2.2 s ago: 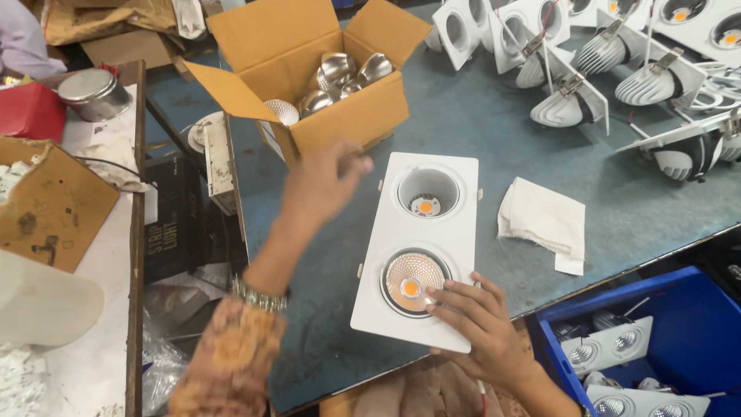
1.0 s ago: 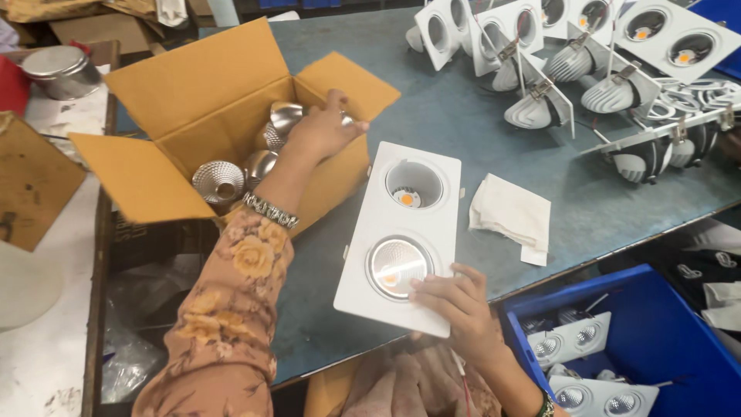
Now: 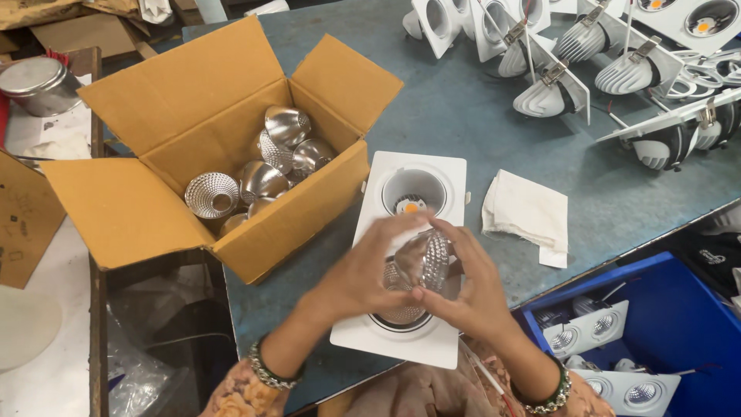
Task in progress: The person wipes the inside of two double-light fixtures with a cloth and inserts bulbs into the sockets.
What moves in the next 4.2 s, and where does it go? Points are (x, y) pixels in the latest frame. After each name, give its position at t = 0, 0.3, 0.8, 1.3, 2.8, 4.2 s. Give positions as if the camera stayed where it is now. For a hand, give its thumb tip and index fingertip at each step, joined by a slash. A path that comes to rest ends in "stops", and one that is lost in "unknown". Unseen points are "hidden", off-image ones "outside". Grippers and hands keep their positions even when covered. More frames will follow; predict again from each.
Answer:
white double-light fixture: (403, 249) (405, 257) (493, 284) (474, 304) (448, 268) (446, 271)
silver reflector cup: (424, 259) (465, 277) (537, 235) (511, 257) (396, 243) (393, 246)
left hand: (420, 294)/(414, 219) (371, 233)/(367, 215) (416, 291)/(415, 285) (374, 246)/(378, 236) (350, 251)/(352, 245) (351, 255)/(353, 245)
right hand: (416, 294)/(437, 219) (471, 299)/(472, 239) (557, 235)/(510, 214) (529, 263)/(483, 237) (419, 265)/(397, 230) (408, 278)/(397, 237)

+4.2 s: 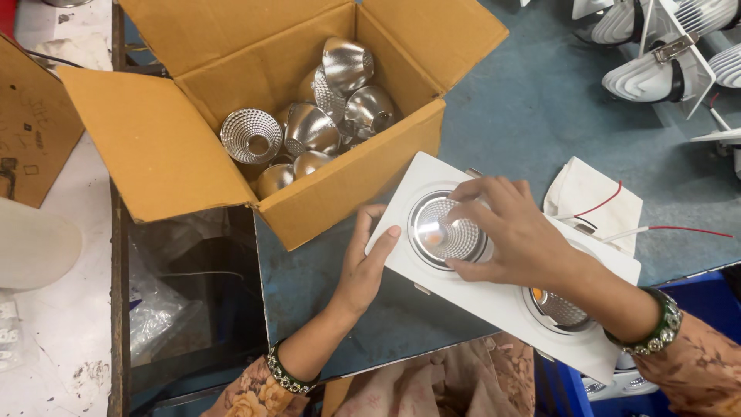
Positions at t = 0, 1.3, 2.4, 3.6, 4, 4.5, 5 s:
white double-light fixture: (500, 266) (503, 263) (507, 251) (509, 256) (500, 254) (457, 249) (464, 262)
silver reflector cup: (447, 229) (443, 231) (443, 231) (443, 235) (439, 232) (400, 222) (408, 227)
left hand: (394, 228)/(396, 217) (425, 207)/(424, 174) (433, 209)/(427, 187) (432, 218)/(431, 201) (427, 205)/(427, 195) (390, 181)/(394, 186) (372, 169)/(392, 172)
right hand: (455, 265)/(452, 219) (468, 333)/(469, 243) (478, 328)/(460, 252) (477, 324)/(471, 256) (468, 316)/(456, 254) (605, 265)/(605, 243) (564, 304)/(561, 272)

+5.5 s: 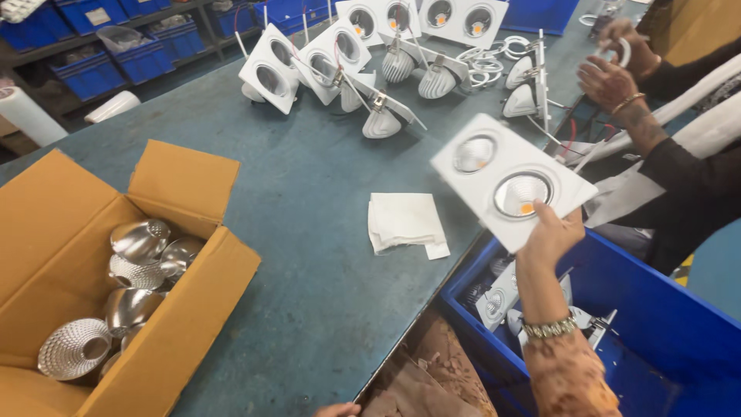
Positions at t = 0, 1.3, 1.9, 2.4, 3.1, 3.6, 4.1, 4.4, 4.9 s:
white double-light fixture: (505, 180) (489, 128) stops
white double-light fixture: (384, 108) (368, 102) (325, 182) (314, 246) (329, 249) (342, 247) (346, 248) (348, 246) (355, 255)
silver reflector cup: (474, 153) (488, 107) stops
white cloth: (406, 222) (406, 222) (406, 222) (406, 222) (406, 222) (406, 222) (406, 222) (412, 221) (421, 215)
left hand: (368, 383)/(367, 381) (349, 373)/(351, 375) (348, 372)/(350, 373) unknown
right hand: (534, 201)/(555, 180) (380, 121)/(387, 115) (335, 246)/(339, 226) (315, 340)/(311, 319) (350, 335)/(352, 327) (383, 311)/(381, 304) (371, 239)/(365, 216) (420, 213)/(429, 192) (399, 209)/(399, 189)

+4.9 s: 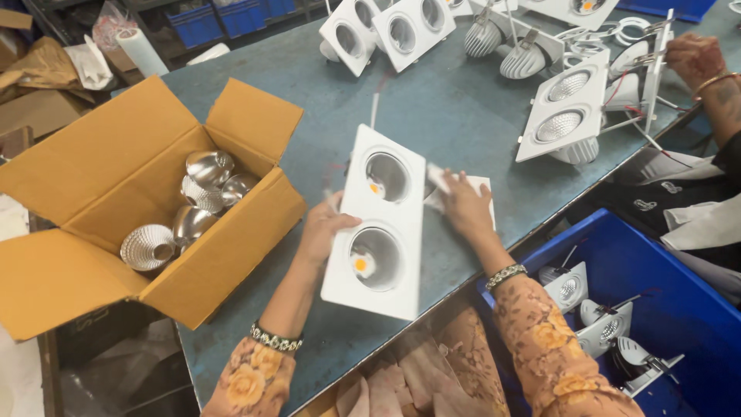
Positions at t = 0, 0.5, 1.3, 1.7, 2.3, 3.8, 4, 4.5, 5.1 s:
white double-light fixture: (376, 220) (388, 258) (394, 254) (392, 253) (392, 254) (395, 257) (394, 256) (397, 256) (400, 255)
white cloth: (457, 195) (420, 264) (442, 268) (427, 260) (429, 261) (433, 274) (422, 239) (439, 265) (449, 263)
left hand: (356, 220)/(362, 196) (358, 260)/(363, 227) (367, 264)/(367, 229) (363, 264)/(363, 232) (363, 265)/(363, 232) (362, 272)/(362, 237) (362, 270)/(362, 237) (367, 271)/(365, 238) (370, 271)/(368, 239)
right hand: (436, 185)/(441, 164) (441, 256)/(427, 251) (425, 323)/(395, 316) (418, 309)/(384, 304) (420, 318)/(389, 317) (432, 328)/(400, 329) (433, 267)/(405, 262) (422, 328)/(383, 312) (430, 322)/(400, 305)

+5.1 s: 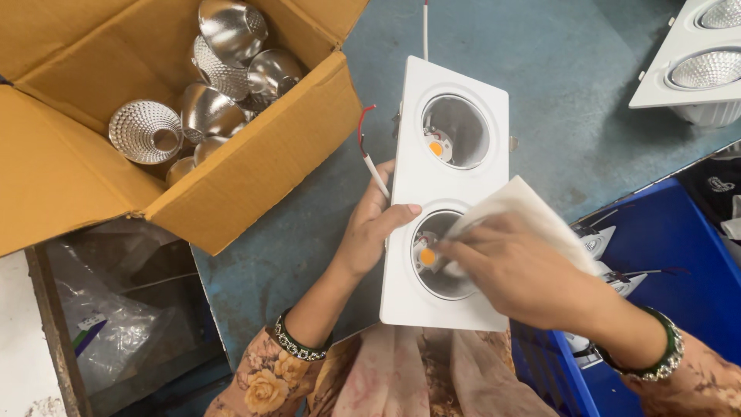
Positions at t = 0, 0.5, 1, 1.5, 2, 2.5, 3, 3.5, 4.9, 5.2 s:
white double-light fixture: (449, 193) (449, 196) (452, 195) (452, 196) (454, 197) (454, 197) (453, 198) (451, 200) (475, 189) (454, 182)
white cloth: (515, 220) (507, 232) (506, 225) (509, 222) (509, 226) (562, 233) (524, 196) (486, 213) (202, 153) outside
left hand: (411, 206)/(411, 164) (412, 209)/(413, 166) (414, 210)/(414, 165) (416, 209)/(416, 166) (418, 212)/(418, 169) (415, 212)/(415, 170) (413, 210)/(414, 169) (412, 214)/(414, 170) (458, 169)/(435, 117) outside
right hand: (468, 275)/(437, 250) (465, 291)/(431, 244) (469, 290)/(436, 260) (467, 291)/(438, 255) (462, 294)/(439, 260) (602, 222)/(582, 191) (577, 194)/(554, 161) (533, 232)/(520, 206) (197, 132)/(136, 102) outside

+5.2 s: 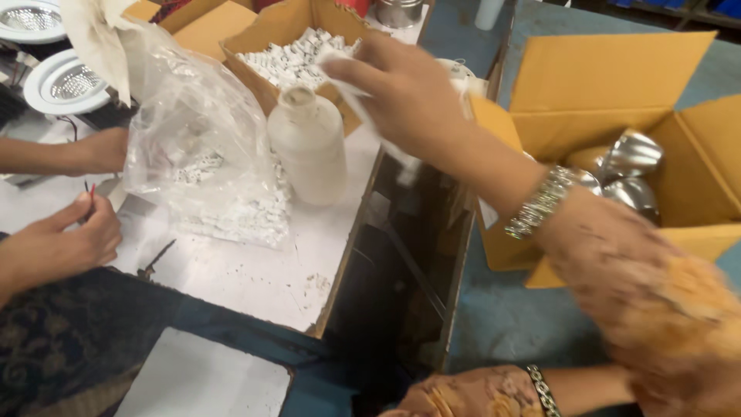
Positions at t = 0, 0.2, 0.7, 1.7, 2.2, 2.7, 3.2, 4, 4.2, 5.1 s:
white double-light fixture: (734, 395) (729, 380) (713, 336) (716, 342) (721, 340) outside outside outside outside outside
white cloth: (365, 104) (303, 100) (381, 97) (342, 112) (336, 125) (443, 130) (737, 322) outside outside outside
translucent plastic bottle: (308, 145) (310, 154) (339, 147) (322, 162) (335, 172) (341, 175) (341, 175) hidden hidden hidden
left hand: (149, 208)/(171, 205) (120, 203)/(126, 200) (132, 175)/(133, 173) (129, 161)/(117, 174) (126, 166)/(121, 171) outside (720, 369)/(726, 326) (696, 405)/(700, 364) (707, 410)/(709, 367) outside/(714, 372)
right hand: (345, 84)/(327, 69) (307, 141)/(297, 102) (333, 142)/(376, 86) (315, 185)/(334, 109) (325, 195)/(335, 127) (426, 82)/(403, 87) outside/(674, 257) outside outside outside

